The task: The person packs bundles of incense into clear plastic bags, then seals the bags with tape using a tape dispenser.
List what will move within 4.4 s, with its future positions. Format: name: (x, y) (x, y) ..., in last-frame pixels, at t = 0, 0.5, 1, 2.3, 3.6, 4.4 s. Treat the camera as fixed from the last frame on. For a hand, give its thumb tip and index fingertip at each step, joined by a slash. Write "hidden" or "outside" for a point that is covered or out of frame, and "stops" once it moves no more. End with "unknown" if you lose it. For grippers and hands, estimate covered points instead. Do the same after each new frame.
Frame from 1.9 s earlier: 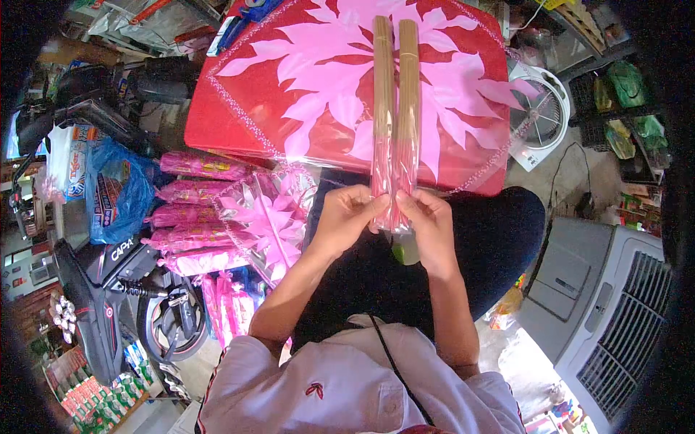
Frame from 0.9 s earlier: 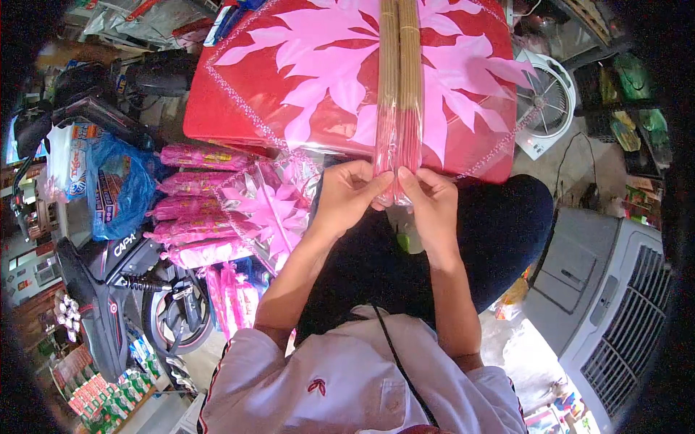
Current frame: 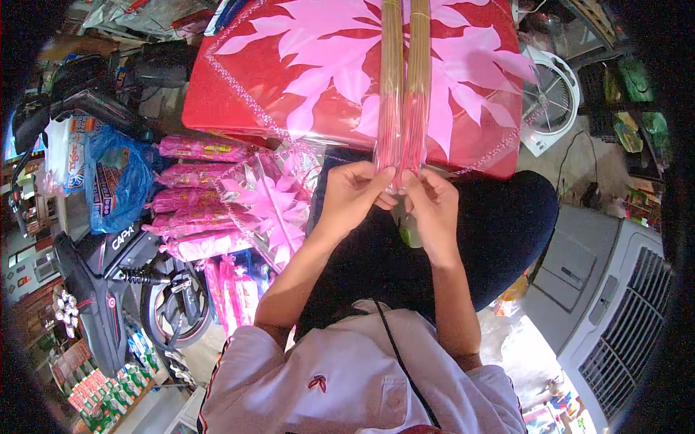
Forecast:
wrapped incense bundle with red ends: (391, 82) (392, 79) (392, 79) (393, 77) (383, 64) (382, 65)
wrapped incense bundle with red ends: (418, 84) (415, 80) (415, 79) (416, 78) (408, 64) (406, 64)
left hand: (389, 169)/(392, 182) (391, 164)/(392, 180) (393, 169)/(390, 180) (364, 190)/(362, 185) (420, 140)/(436, 98) (415, 146)/(431, 104)
right hand: (406, 172)/(401, 184) (405, 173)/(402, 181) (407, 171)/(404, 182) (399, 196)/(396, 192) (397, 212)/(390, 216) (387, 192)/(399, 178)

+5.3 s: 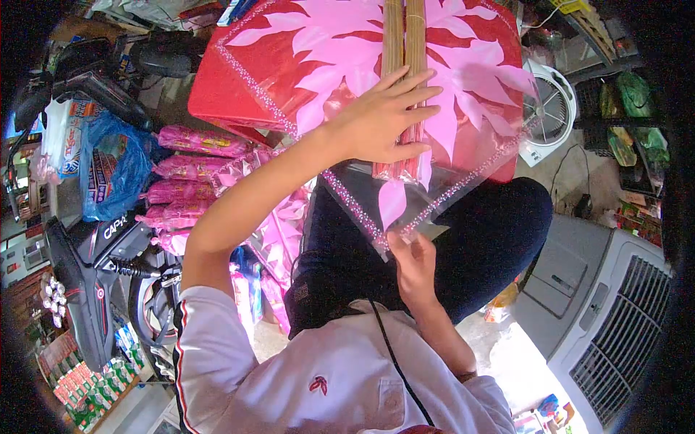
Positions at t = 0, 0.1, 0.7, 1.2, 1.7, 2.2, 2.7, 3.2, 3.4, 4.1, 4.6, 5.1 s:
left hand: (421, 147)/(440, 109) (421, 148)/(440, 109) (387, 212)/(402, 160) (389, 161)/(389, 154) (395, 138)/(393, 130) (392, 127)/(398, 95) (392, 120)/(393, 82) (391, 113)/(395, 83) (393, 115)/(397, 84) (393, 150)/(395, 130) (399, 155)/(394, 127) (394, 157)/(392, 122)
right hand: (389, 235)/(388, 236) (392, 234)/(388, 234) (409, 177)/(403, 190) (413, 185)/(417, 174) (418, 142)/(418, 121) (412, 129)/(420, 122) (413, 125)/(420, 119) (413, 121)/(419, 116) (414, 122)/(419, 115) (415, 122)/(419, 116) (413, 118)/(404, 86) (414, 118)/(403, 83)

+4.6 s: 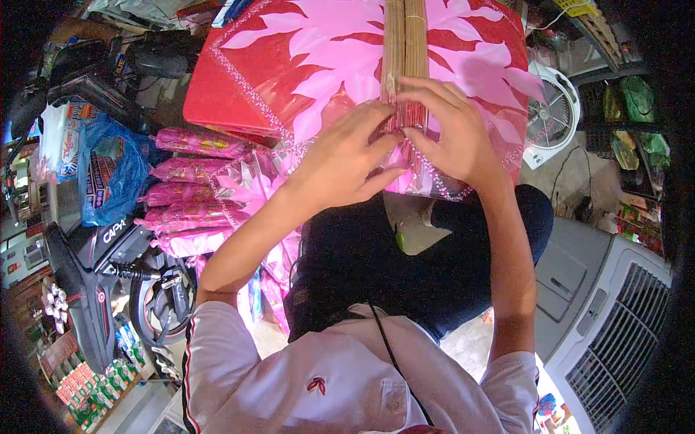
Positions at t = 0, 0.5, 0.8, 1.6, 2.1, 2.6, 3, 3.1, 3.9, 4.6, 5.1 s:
left hand: (400, 168)/(395, 139) (394, 171)/(393, 134) (397, 161)/(394, 120) (389, 159)/(402, 136) (402, 162)/(404, 137) (412, 172)/(404, 136) (401, 176)/(395, 136) (392, 176)/(385, 130) (100, 174)/(101, 183) (140, 156)/(133, 158) (139, 145)/(137, 160)
right hand: (415, 129)/(406, 96) (416, 129)/(405, 93) (416, 128)/(406, 92) (416, 124)/(405, 90) (412, 111)/(407, 86) (411, 112)/(408, 84) (407, 116)/(403, 86) (406, 118)/(401, 84) (516, 100)/(510, 69) (540, 116)/(536, 88) (564, 131)/(553, 109)

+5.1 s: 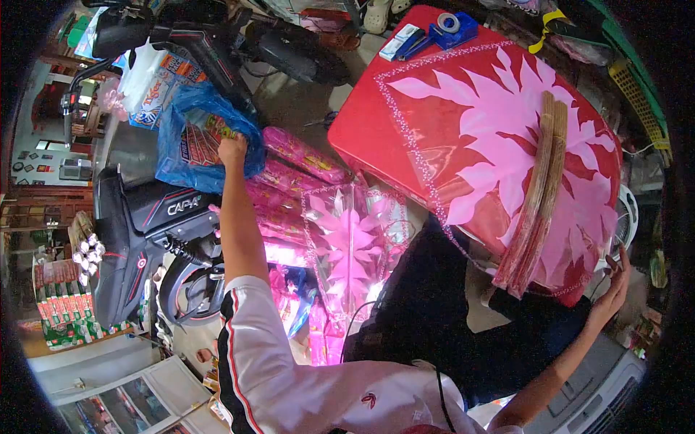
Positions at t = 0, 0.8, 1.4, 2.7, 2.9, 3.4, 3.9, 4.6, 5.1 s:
clear plastic sheet with pink leaf print: (540, 154) (540, 154) (540, 154) (540, 154) (540, 154) (540, 154) (540, 154) (540, 154) (526, 142)
orange printed incense label: (221, 128) (217, 128) (243, 66) (560, 204) (560, 207) (558, 207) (556, 210) stops
left hand: (239, 132)/(230, 144) (228, 127)/(199, 143) (224, 212)/(119, 197) (522, 294)/(524, 278) (523, 298)/(524, 278) (510, 283)/(513, 246) (510, 285)/(517, 262) (502, 278)/(508, 250) (481, 271)/(486, 248)
right hand: (625, 272)/(623, 248) (624, 280)/(622, 256) (613, 285)/(614, 262) (559, 299)/(573, 269) (552, 296)/(567, 266) (550, 292)/(568, 259) (553, 292)/(565, 263) (558, 304)/(561, 286) (482, 279)/(493, 264)

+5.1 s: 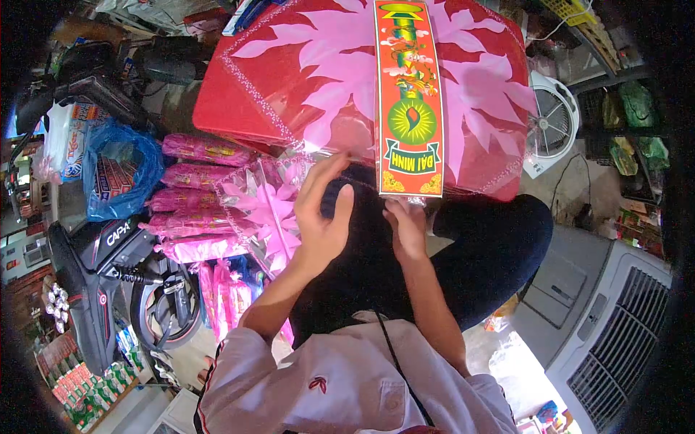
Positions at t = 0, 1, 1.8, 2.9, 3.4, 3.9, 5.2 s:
left hand: (346, 186)/(343, 159) (400, 177)/(428, 132) (393, 174)/(424, 145) (398, 161)/(422, 124) (402, 152)/(419, 123) (398, 153)/(417, 121) (403, 157)/(421, 125)
right hand: (389, 202)/(400, 185) (387, 263)/(384, 263) (414, 208)/(410, 207) (421, 184)/(422, 148) (419, 181)/(424, 147) (419, 173)/(427, 155) (394, 213)/(397, 199)

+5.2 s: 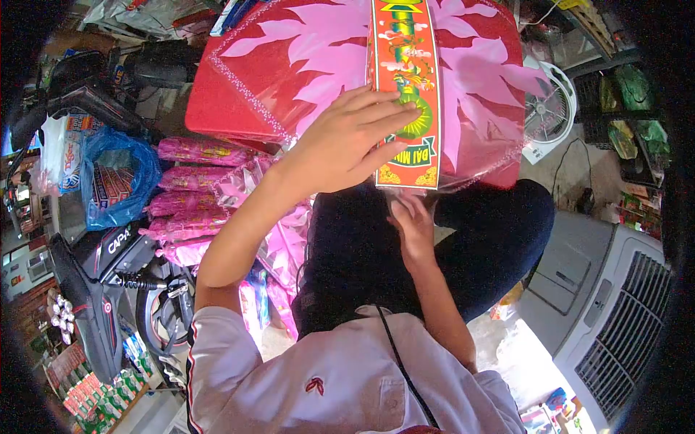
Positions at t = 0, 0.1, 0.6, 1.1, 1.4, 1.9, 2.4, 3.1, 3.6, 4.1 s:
left hand: (398, 147)/(416, 113) (398, 146)/(415, 112) (399, 178)/(414, 119) (393, 190)/(416, 123) (395, 174)/(415, 122) (394, 176)/(414, 125) (394, 180)/(411, 126) (398, 177)/(426, 83) (399, 164)/(425, 85) (399, 156)/(408, 117)
right hand: (394, 204)/(396, 190) (395, 212)/(392, 208) (421, 217)/(414, 223) (425, 180)/(415, 179) (418, 188)/(424, 170) (414, 166)/(423, 133) (416, 159)/(425, 146) (416, 150)/(420, 143) (412, 145)/(419, 137) (412, 136)/(439, 64)

